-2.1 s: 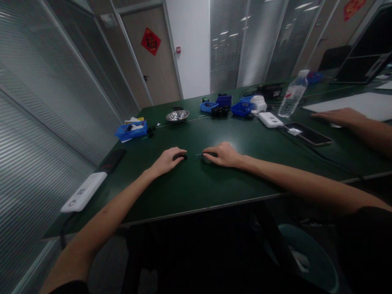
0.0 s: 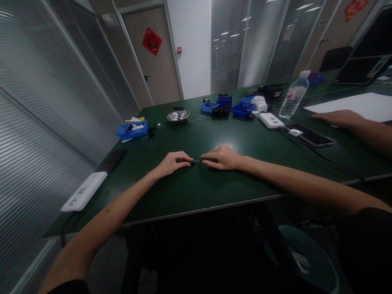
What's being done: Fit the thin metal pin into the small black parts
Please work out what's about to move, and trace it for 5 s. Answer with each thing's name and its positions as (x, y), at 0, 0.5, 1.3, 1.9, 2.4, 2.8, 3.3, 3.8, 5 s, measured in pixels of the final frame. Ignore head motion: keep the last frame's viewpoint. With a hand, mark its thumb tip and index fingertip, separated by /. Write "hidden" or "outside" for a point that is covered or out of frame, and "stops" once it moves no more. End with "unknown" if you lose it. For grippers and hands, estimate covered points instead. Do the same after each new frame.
small black part: (190, 163) (190, 162) (189, 161) (192, 164) (189, 161) (174, 152) (142, 149) hidden hidden
left hand: (191, 165)/(194, 162) (189, 163)/(193, 161) (188, 162)/(193, 160) (192, 165)/(197, 157) (190, 164)/(194, 162) (174, 155)/(179, 151) (142, 150)/(144, 148) (141, 150)/(143, 147) (188, 163)/(193, 162)

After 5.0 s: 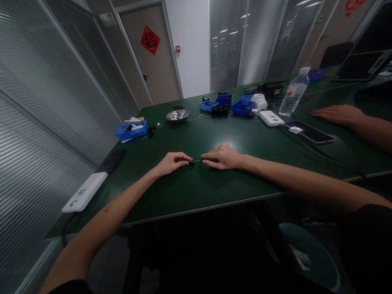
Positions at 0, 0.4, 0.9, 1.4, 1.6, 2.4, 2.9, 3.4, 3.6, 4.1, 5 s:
thin metal pin tool with dark handle: (203, 160) (202, 160) (205, 152) (205, 152) (205, 152) (205, 153) (205, 154) (205, 154) (204, 155) (203, 158) (201, 160)
small black part: (190, 163) (191, 163) (190, 164) (192, 164) (191, 164) (147, 149) hidden hidden hidden hidden hidden
small black part: hidden hidden hidden hidden hidden hidden hidden (152, 148) (172, 152) (189, 160) (193, 164)
left hand: (188, 163)/(192, 161) (189, 163)/(194, 162) (189, 165)/(194, 159) (194, 167)/(199, 164) (192, 167)/(197, 163) (147, 151)/(151, 148) (148, 149)/(149, 145) (153, 149)/(154, 146) (172, 154)/(174, 149) (188, 162)/(191, 155) (190, 163)/(195, 160)
right hand: (206, 163)/(201, 160) (205, 164)/(199, 159) (206, 153)/(204, 151) (206, 154)/(203, 152) (206, 154)/(203, 152) (206, 155)/(203, 152) (206, 155)/(203, 153) (206, 156)/(203, 153) (205, 157)/(203, 155) (205, 161)/(201, 158) (204, 165)/(198, 160)

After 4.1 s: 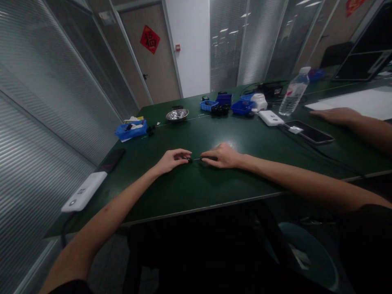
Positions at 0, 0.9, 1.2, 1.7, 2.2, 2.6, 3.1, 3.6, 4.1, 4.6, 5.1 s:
small black part: (189, 159) (193, 163) (193, 162) (190, 162) (192, 164) (192, 164) (172, 151) (144, 147) hidden hidden hidden
small black part: hidden hidden hidden hidden hidden hidden hidden hidden (150, 147) (187, 160) (189, 161)
left hand: (188, 162)/(191, 154) (190, 163)/(194, 160) (192, 164)/(196, 159) (189, 164)/(193, 160) (191, 165)/(196, 154) (193, 166)/(196, 164) (174, 153)/(177, 148) (144, 148)/(146, 146) (151, 147)/(153, 144) (186, 162)/(189, 158) (188, 163)/(191, 161)
right hand: (205, 161)/(201, 158) (204, 165)/(198, 159) (204, 162)/(198, 156) (205, 164)/(200, 159) (205, 157)/(201, 153) (206, 152)/(204, 150) (205, 153)/(204, 151) (205, 154)/(204, 151) (205, 154)/(204, 151) (205, 163)/(200, 158) (204, 164)/(198, 158)

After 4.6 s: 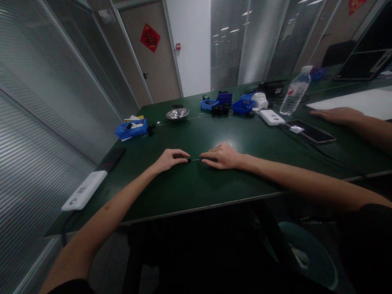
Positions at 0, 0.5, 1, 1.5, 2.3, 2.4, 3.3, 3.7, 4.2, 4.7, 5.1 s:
thin metal pin tool with dark handle: (202, 158) (202, 159) (201, 159) (203, 155) (205, 151) stops
small black part: (187, 159) (189, 160) (190, 161) (194, 164) (189, 161) (190, 161) (162, 148) (145, 146) hidden hidden hidden
left hand: (186, 161)/(189, 157) (188, 162)/(191, 160) (188, 162)/(192, 160) (194, 166)/(198, 155) (190, 163)/(194, 161) (191, 164)/(196, 162) (163, 149)/(164, 148) (145, 148)/(146, 145) (142, 148)/(142, 145) stops
right hand: (205, 162)/(200, 158) (204, 164)/(199, 157) (204, 163)/(198, 157) (205, 158)/(201, 154) (206, 152)/(204, 149) stops

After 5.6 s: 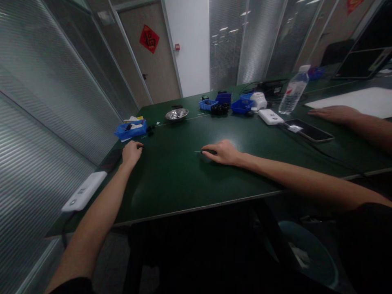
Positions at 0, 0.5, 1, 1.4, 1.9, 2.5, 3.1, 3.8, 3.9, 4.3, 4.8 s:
thin metal pin tool with dark handle: (204, 151) (204, 151) (204, 152) (203, 154) (202, 158) stops
small black part: hidden hidden (143, 147) (179, 156) (189, 161) stops
left hand: (141, 149)/(143, 147) (141, 148)/(143, 146) (142, 148)/(143, 146) (177, 158)/(180, 153) (188, 163)/(190, 160) (191, 164)/(193, 159) stops
right hand: (205, 153)/(202, 150) (205, 154)/(202, 150) (204, 154)/(202, 151) (204, 157)/(201, 154) (204, 161)/(200, 157) stops

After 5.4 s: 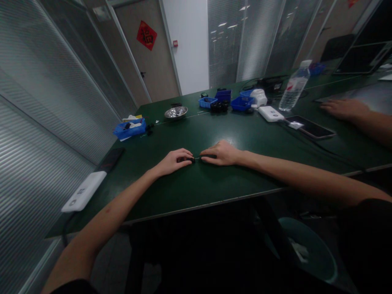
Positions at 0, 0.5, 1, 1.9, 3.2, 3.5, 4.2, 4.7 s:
small black part: (190, 160) (189, 159) (156, 145) hidden hidden hidden hidden hidden
small black part: hidden hidden hidden hidden (153, 148) (183, 162) (185, 165) (185, 165)
left hand: (191, 163)/(195, 161) (190, 162)/(194, 160) (158, 147)/(158, 145) (139, 147)/(139, 145) (156, 148)/(156, 148) (184, 165)/(185, 161) (186, 168)/(187, 164) (186, 167)/(186, 164)
right hand: (204, 160)/(201, 157) (204, 160)/(201, 156) (204, 160)/(201, 156) (205, 160)/(201, 156) (203, 159)/(200, 155) (202, 159)/(198, 156) (197, 165)/(196, 161) (200, 164)/(198, 161)

